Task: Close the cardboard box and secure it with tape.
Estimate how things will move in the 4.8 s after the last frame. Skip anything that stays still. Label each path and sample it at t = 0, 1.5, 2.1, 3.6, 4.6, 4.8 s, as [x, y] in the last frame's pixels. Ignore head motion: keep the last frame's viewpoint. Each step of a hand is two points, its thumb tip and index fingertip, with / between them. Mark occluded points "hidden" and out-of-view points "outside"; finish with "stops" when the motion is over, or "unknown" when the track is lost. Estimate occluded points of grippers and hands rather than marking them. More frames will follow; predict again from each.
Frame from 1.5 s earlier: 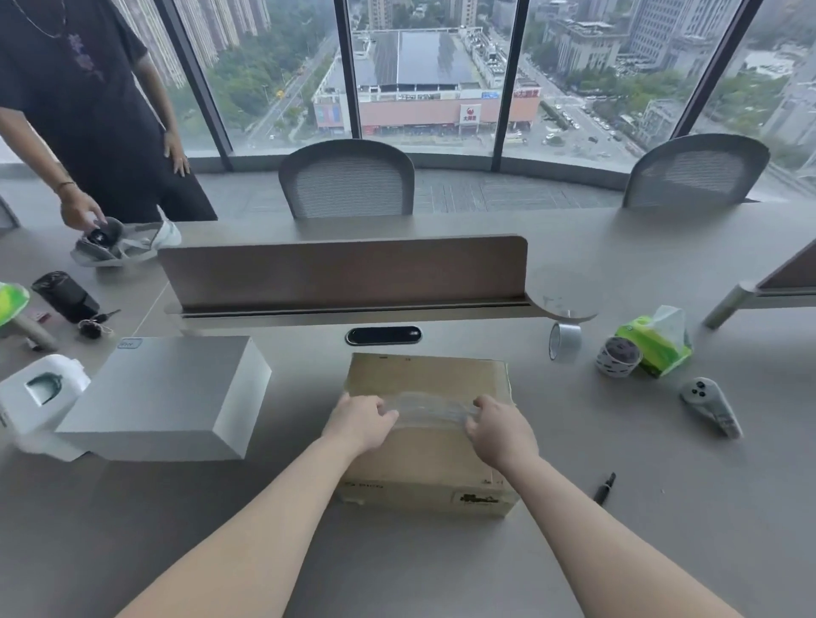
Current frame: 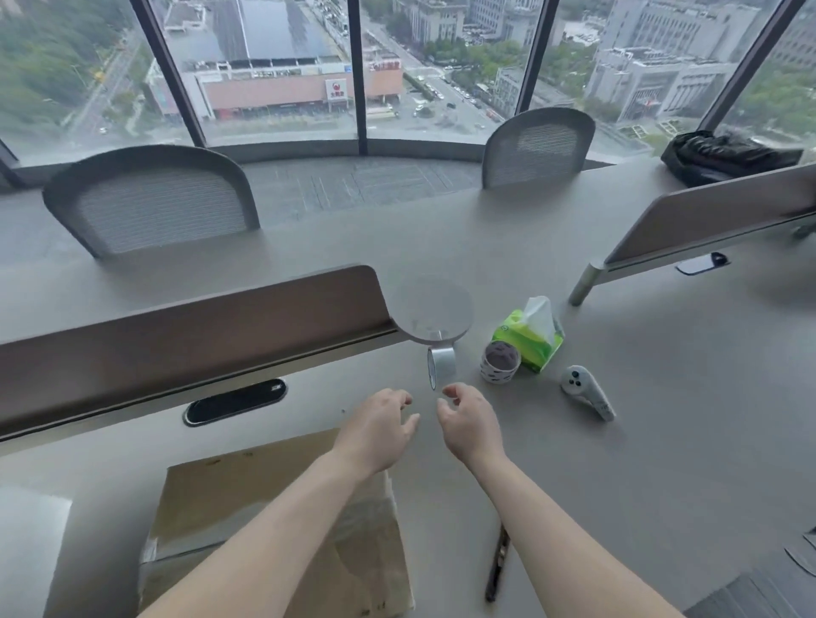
roll of clear tape: [442, 367] [439, 382] [360, 405] [194, 559] stops
left hand: [417, 410]/[409, 396] [437, 350]/[426, 367] [350, 366]/[335, 357] [84, 560]/[88, 583] [152, 563]/[155, 579] [156, 564]/[158, 571]
right hand: [442, 401]/[445, 392] [450, 357]/[442, 357] [361, 367]/[353, 375] [152, 531]/[185, 548] [143, 534]/[168, 546] [140, 535]/[167, 543]

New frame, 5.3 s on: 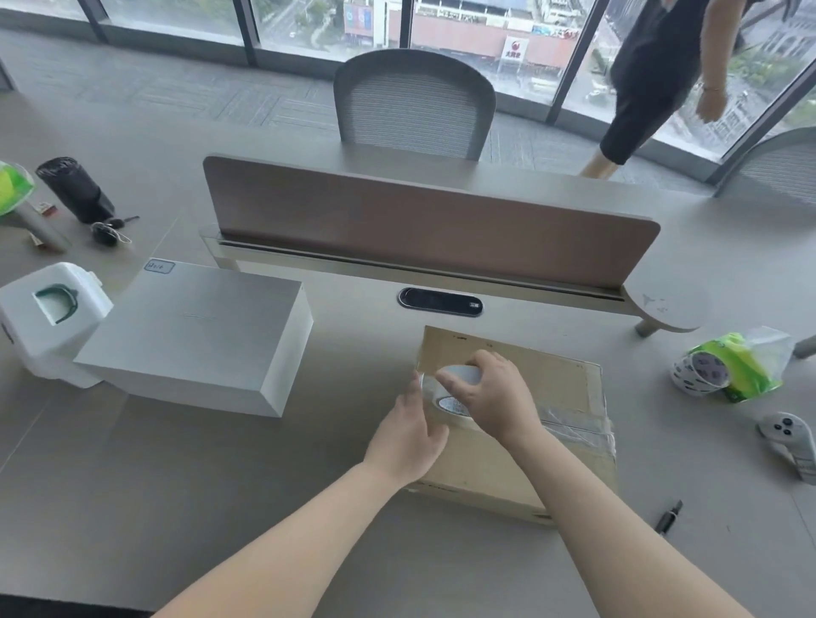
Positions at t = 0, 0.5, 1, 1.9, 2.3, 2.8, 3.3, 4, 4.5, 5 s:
brown cardboard box: [513, 423] [513, 423] [507, 425] [503, 424] [505, 425] [508, 424] [513, 428] [515, 429] [529, 429] [529, 429]
roll of clear tape: [456, 390] [472, 396] [479, 401] [529, 410] [534, 412] [564, 416] [595, 423] [622, 430] [644, 438] [637, 444]
left hand: [443, 420]/[415, 372] [448, 423]/[410, 370] [453, 423]/[422, 364] [465, 421]/[438, 365] [473, 417]/[446, 362] [509, 425]/[469, 365] [537, 435]/[487, 369] [579, 452]/[525, 382] [594, 454]/[545, 383] [605, 455]/[554, 387]
right hand: [442, 370]/[467, 380] [453, 377]/[480, 384] [470, 377]/[492, 397] [517, 381]/[527, 388] [521, 389]/[530, 396] [554, 397]/[560, 404] [592, 398]/[593, 401] [615, 404]/[629, 428] [633, 411]/[637, 416] [625, 418]/[633, 427]

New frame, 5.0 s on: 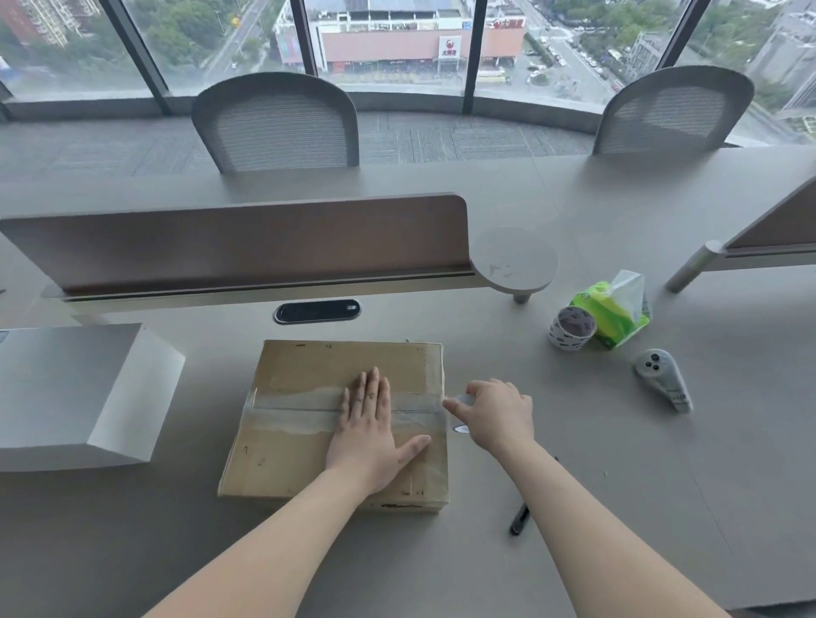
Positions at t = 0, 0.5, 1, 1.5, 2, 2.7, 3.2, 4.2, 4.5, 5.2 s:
roll of clear tape: [465, 414] [460, 422] [463, 421] [476, 423] [484, 424] [478, 427] [478, 425] [504, 416] [504, 413] [530, 386]
black utility knife: [525, 512] [525, 512] [525, 512] [525, 512] [541, 493] [526, 465] [506, 451] [471, 417] [471, 421] [534, 513]
left hand: [426, 432]/[379, 376] [443, 419]/[421, 369] [450, 418]/[433, 369] [471, 423]/[468, 380] [487, 427]/[468, 408] [477, 416]/[468, 404] [461, 429]/[464, 418] [496, 415]/[501, 419] [494, 413]/[499, 417] [510, 395]/[512, 392]
right hand: [447, 392]/[467, 398] [447, 398]/[463, 400] [456, 405]/[479, 403] [482, 397]/[493, 401] [539, 487]/[550, 499] [523, 457]/[529, 473] [506, 447]/[512, 459] [483, 427]/[483, 435] [481, 428]/[482, 438] [536, 509]/[533, 506]

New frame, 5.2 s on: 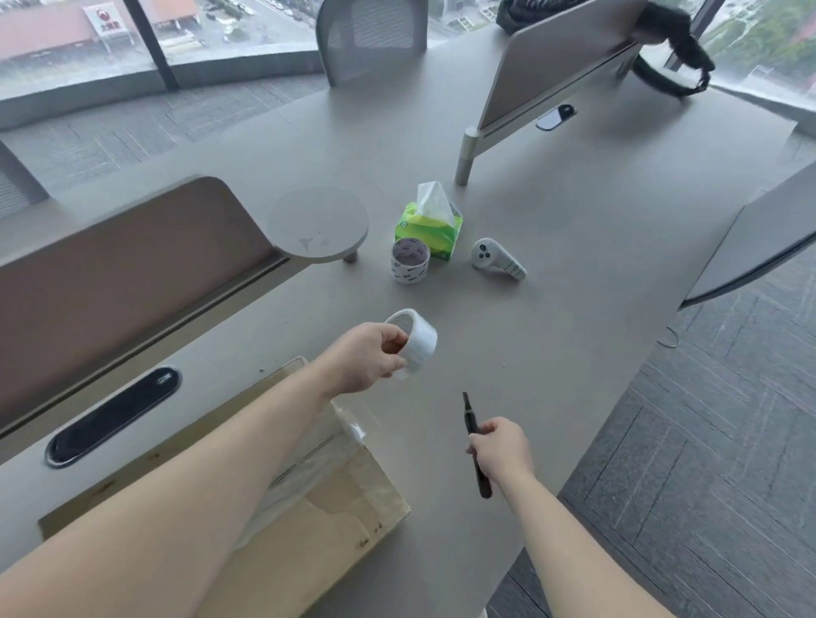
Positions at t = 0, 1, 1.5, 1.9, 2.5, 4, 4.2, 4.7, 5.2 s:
roll of clear tape: [411, 340] [461, 390] [415, 407] [403, 360] [361, 291] [357, 277] stops
left hand: [398, 361]/[399, 356] [449, 385]/[474, 374] [383, 372]/[405, 343] [374, 316]/[378, 292] [343, 244]/[331, 265] [321, 291]/[316, 306] [313, 355]/[309, 371] [321, 489]/[316, 443] [300, 505]/[317, 447]
right hand: [477, 441]/[473, 440] [489, 398]/[476, 372] [417, 407]/[396, 380] [397, 315]/[394, 321] [357, 235]/[354, 240] [367, 267]/[375, 272] [365, 320]/[369, 321] [337, 458]/[332, 438] [331, 446]/[340, 438]

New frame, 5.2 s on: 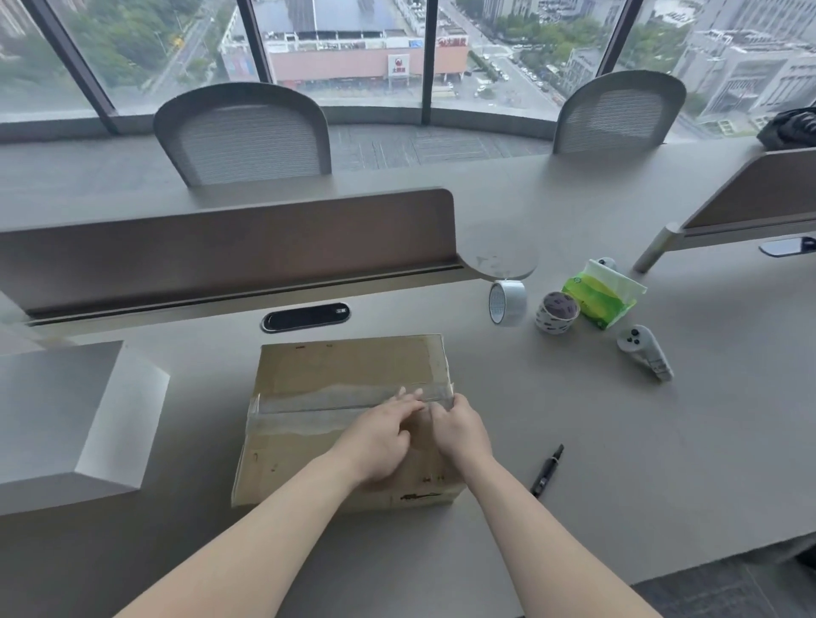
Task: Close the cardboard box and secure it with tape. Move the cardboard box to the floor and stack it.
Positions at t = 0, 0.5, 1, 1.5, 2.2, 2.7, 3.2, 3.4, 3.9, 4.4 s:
brown cardboard box: [347, 420] [355, 424] [362, 419] [364, 420] [349, 428] [272, 407] [187, 537] outside hidden hidden
left hand: [398, 427]/[426, 398] [380, 405]/[388, 389] [290, 409]/[241, 405] [283, 416]/[242, 404] [262, 430]/[227, 408] [140, 438]/[95, 421] outside outside unknown
right hand: [435, 403]/[441, 405] [425, 393]/[449, 392] [401, 406]/[448, 398] [404, 406]/[444, 406] [390, 427]/[423, 419] [312, 388]/[351, 370] [234, 482]/[269, 436] outside/[182, 586] unknown

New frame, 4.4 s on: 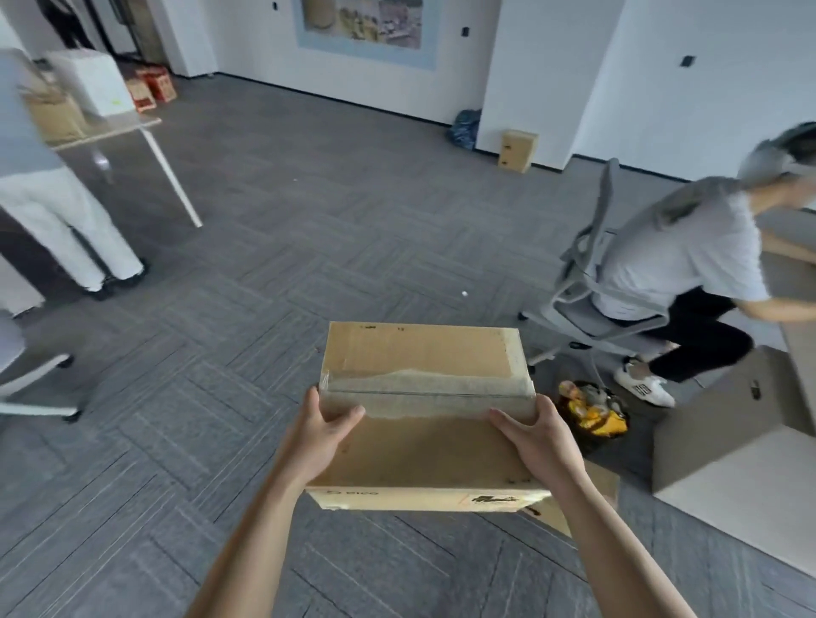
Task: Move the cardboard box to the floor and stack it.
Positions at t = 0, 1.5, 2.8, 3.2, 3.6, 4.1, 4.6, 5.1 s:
brown cardboard box: [427, 414] [329, 155] [417, 82] [451, 78] [469, 69] [488, 61] [512, 61] [521, 63]
left hand: [363, 397]/[320, 377] [302, 146]/[293, 149] [402, 69]/[396, 77] [440, 64]/[431, 70] [458, 56]/[450, 67] [479, 50]/[472, 58] [503, 53]/[496, 57] [513, 56]/[507, 59]
right hand: [489, 409]/[515, 407] [357, 152]/[372, 159] [432, 82]/[442, 90] [465, 78]/[473, 85] [482, 69]/[489, 75] [500, 61]/[506, 67] [525, 60]/[530, 66] [535, 63]/[539, 66]

